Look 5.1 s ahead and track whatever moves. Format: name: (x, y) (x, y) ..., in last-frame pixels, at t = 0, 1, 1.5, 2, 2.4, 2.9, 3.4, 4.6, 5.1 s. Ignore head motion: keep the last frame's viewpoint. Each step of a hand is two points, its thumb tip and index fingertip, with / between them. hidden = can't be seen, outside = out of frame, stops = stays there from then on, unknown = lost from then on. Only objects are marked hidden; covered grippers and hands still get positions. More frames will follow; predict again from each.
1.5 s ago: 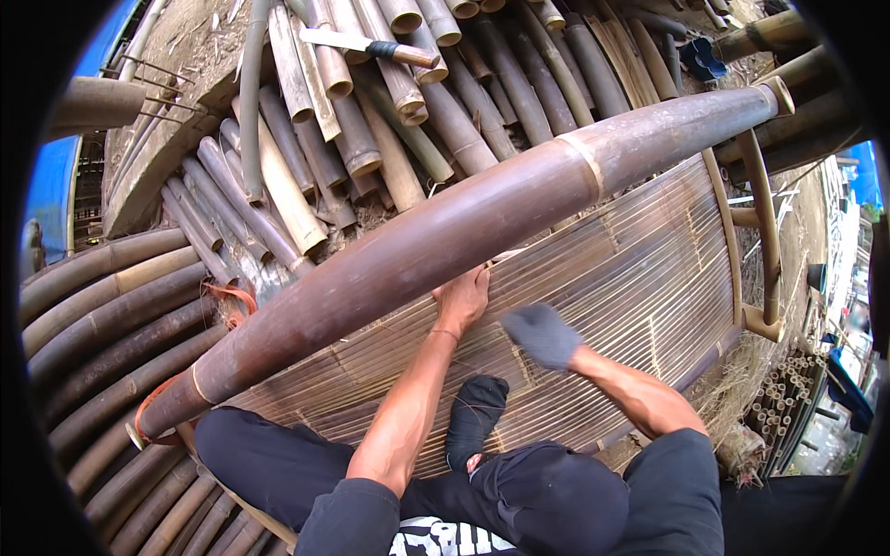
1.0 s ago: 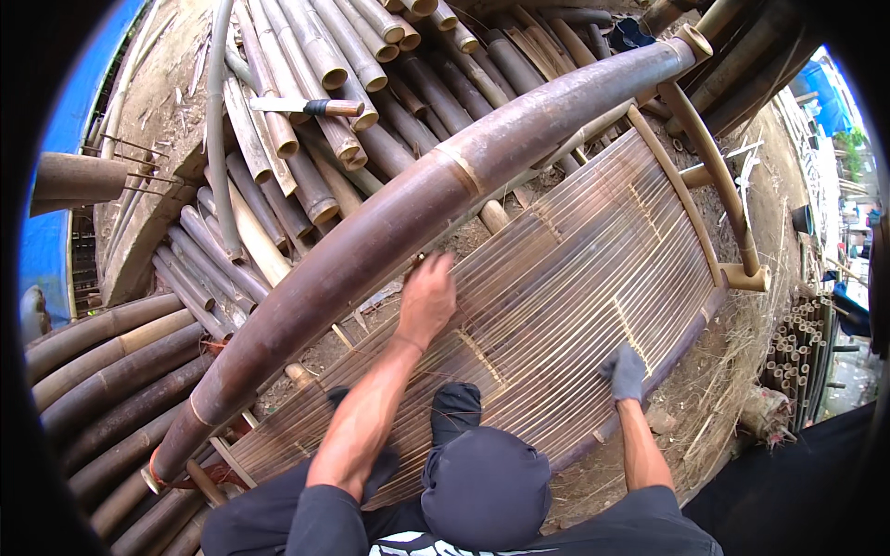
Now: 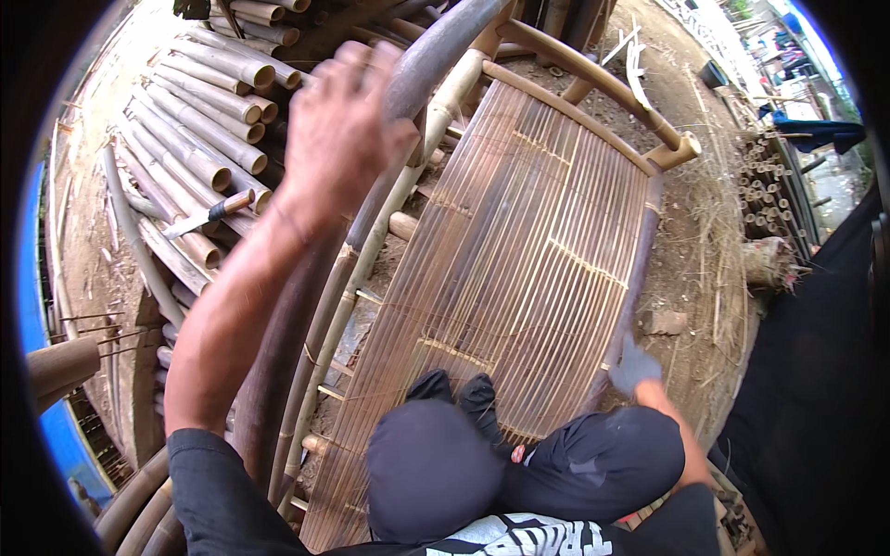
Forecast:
left hand: (404, 131)/(388, 86) (384, 153)/(337, 141) (479, 169)/(472, 144) (465, 136)/(463, 129) (440, 175)/(440, 182) (447, 158)/(446, 164) (452, 138)/(454, 148) (464, 161)/(453, 168) (466, 155)/(461, 160)
right hand: (616, 356)/(626, 352) (602, 191)/(611, 188) (494, 143)/(495, 137) (520, 108)/(523, 126) (468, 111)/(469, 113) (458, 142)/(454, 142) (601, 144)/(600, 144) (466, 118)/(467, 115) (487, 145)/(493, 148)

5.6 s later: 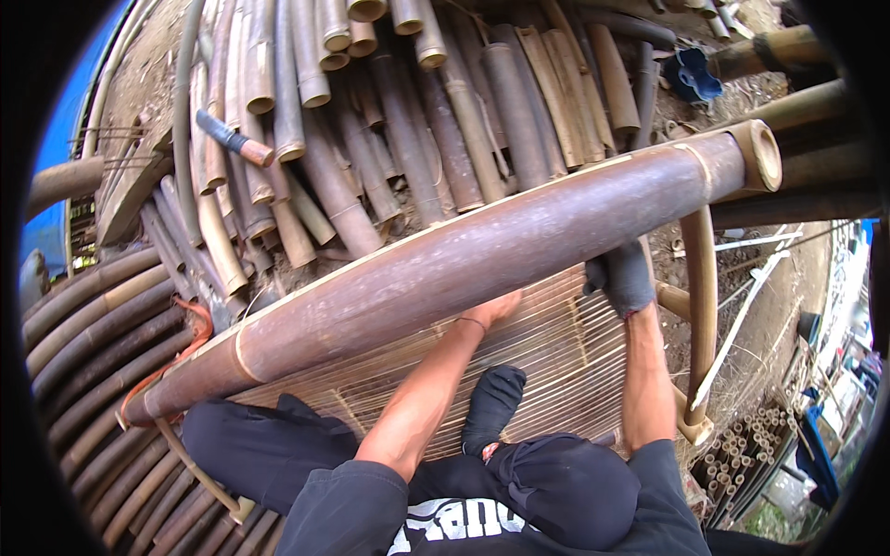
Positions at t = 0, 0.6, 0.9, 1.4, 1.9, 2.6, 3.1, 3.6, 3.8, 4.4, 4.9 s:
long thin bamboo slat: hidden hidden hidden (756, 334) (784, 366) (506, 366) (332, 379) (292, 389) (277, 392) (326, 336) (400, 317)
left hand: (523, 282)/(509, 263) (533, 305)/(503, 262) (516, 297)/(490, 247) (525, 290)/(522, 253) (706, 386)/(684, 379) (310, 391)/(300, 381) (217, 398)/(213, 392) (213, 393)/(210, 388) (204, 396)/(202, 392) (276, 377)/(257, 358) (251, 379)/(248, 380)
right hand: (589, 246)/(585, 266) (568, 300)/(569, 306) (614, 385)/(604, 389) (700, 376)/(683, 372) (643, 410)/(634, 393) (748, 299)/(739, 280) (665, 283)/(654, 268) (511, 318)/(506, 308) (512, 321)/(506, 310) (446, 302)/(449, 289) (549, 230)/(569, 222)

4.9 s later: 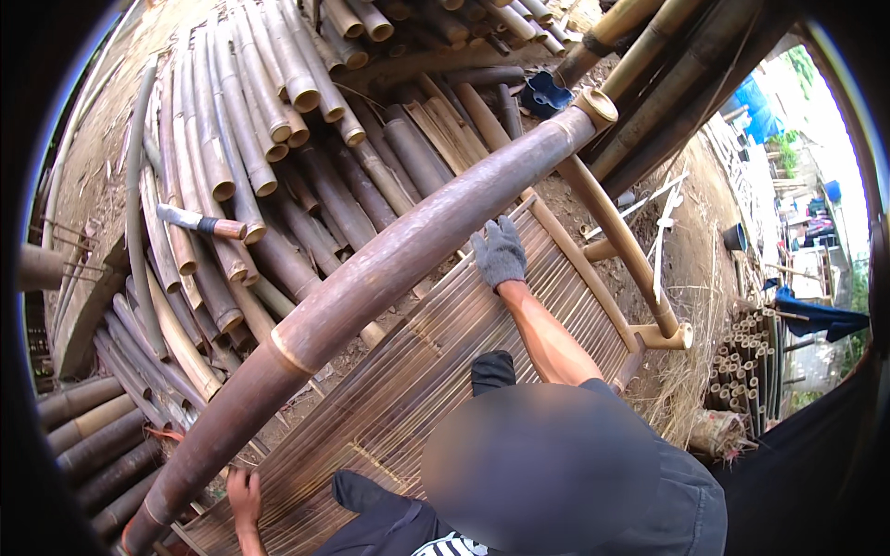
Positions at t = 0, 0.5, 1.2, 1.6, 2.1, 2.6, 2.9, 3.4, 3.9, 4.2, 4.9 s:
long thin bamboo slat: (382, 347) (372, 349) (370, 354) (375, 358) (363, 386) (326, 396) (322, 402) (371, 348) (387, 329) (359, 370) (295, 454)
left hand: (251, 473)/(248, 477) (228, 479)/(227, 494) (256, 469)/(252, 473) (305, 447)/(281, 433) (301, 426)/(294, 417) (317, 413)/(301, 404) (317, 416)/(304, 418) (318, 416)/(308, 405) (306, 415)/(302, 411) (311, 408)/(303, 407) (335, 398)/(322, 398)
right hand: (475, 236)/(487, 225) (470, 230)/(479, 235) (480, 228)/(483, 230) (466, 237)/(466, 229) (392, 330)/(382, 313) (442, 298)/(450, 301) (417, 323)/(433, 312) (445, 270)/(451, 263) (464, 249)/(470, 238) (512, 134)/(510, 109) (218, 215)/(211, 207)

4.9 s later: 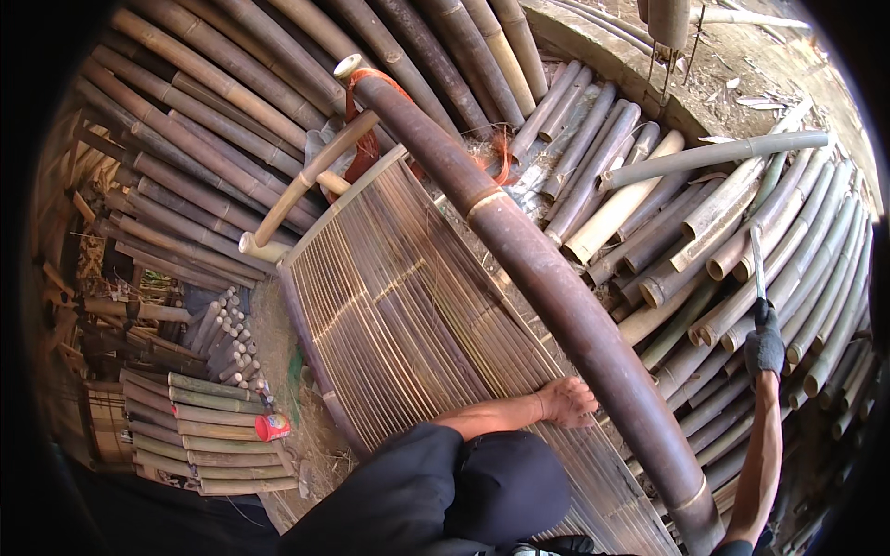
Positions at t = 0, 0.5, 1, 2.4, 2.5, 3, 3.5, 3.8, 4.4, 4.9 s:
machete knife with black-wrapped wooden handle: (761, 289) hidden hidden hidden outside outside hidden hidden hidden outside
long thin bamboo slat: (535, 354) (654, 493) (665, 530) (762, 529) (763, 513) (623, 500) (581, 456) (578, 434) (559, 431) (613, 492)
left hand: (594, 421)/(594, 406) (611, 449)/(612, 433) (615, 488)/(589, 472) (770, 521)/(770, 511) (760, 512)/(755, 500) (586, 473)/(563, 452) (570, 462)/(550, 434) (558, 393)/(535, 375) (533, 378)/(507, 363) (519, 289)/(493, 286)
right hand: (766, 328)/(770, 314) outside outside outside outside outside outside outside outside outside

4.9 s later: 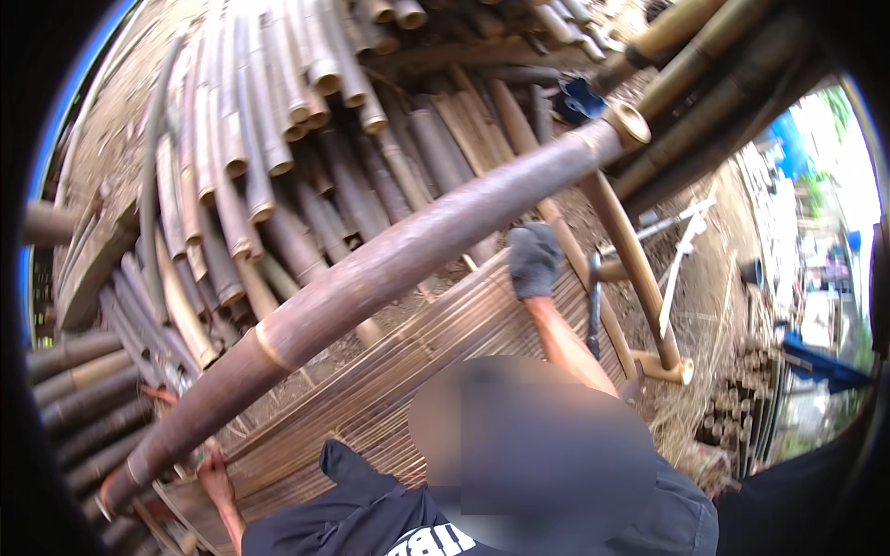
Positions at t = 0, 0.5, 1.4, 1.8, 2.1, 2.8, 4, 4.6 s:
long thin bamboo slat: (375, 368) (376, 350) (389, 332) (404, 310) (399, 324) hidden hidden hidden
thin copper-colored binding wire: hidden hidden hidden hidden (472, 312) (596, 266) hidden hidden
left hand: (211, 447)/(216, 463) (208, 439)/(211, 460) (268, 439)/(245, 421) (397, 352)/(395, 329) (464, 307)/(445, 278) (446, 277)/(444, 280) (445, 277)/(442, 281) (457, 273)/(445, 271)
right hand: (512, 238)/(514, 242) (488, 240)/(496, 246) (500, 252)/(502, 250) (503, 277)/(509, 270) (486, 304)/(495, 297) (623, 264)/(624, 266) (587, 211)/(588, 217) (467, 256)/(470, 263)

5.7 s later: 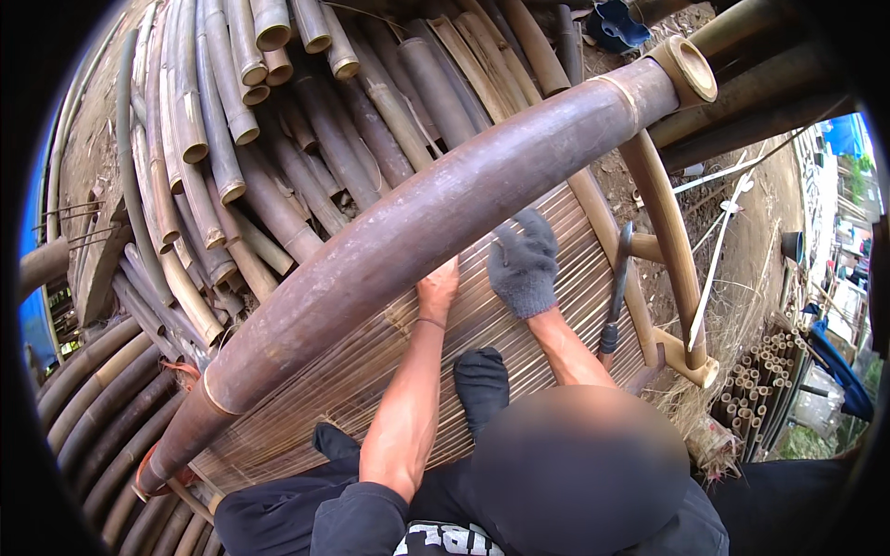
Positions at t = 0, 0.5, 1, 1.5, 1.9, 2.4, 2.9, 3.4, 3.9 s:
thin copper-colored binding wire: hidden (624, 328) (646, 294) (667, 258) hidden hidden hidden hidden hidden
left hand: (453, 243)/(450, 245) (444, 238)/(447, 236) (454, 250)/(452, 236) (460, 242)/(457, 236) (467, 247)/(459, 237) (468, 252)/(462, 240) (470, 260)/(465, 247) (465, 259)/(460, 249) (330, 394)/(333, 387)
right hand: (500, 241)/(497, 220) (652, 310)/(646, 293) (834, 353)/(837, 358) (601, 275)/(605, 247) (492, 247)/(497, 247) (514, 216)/(519, 221) (492, 275)/(496, 275) (539, 250)/(541, 263) (599, 411)/(601, 408)

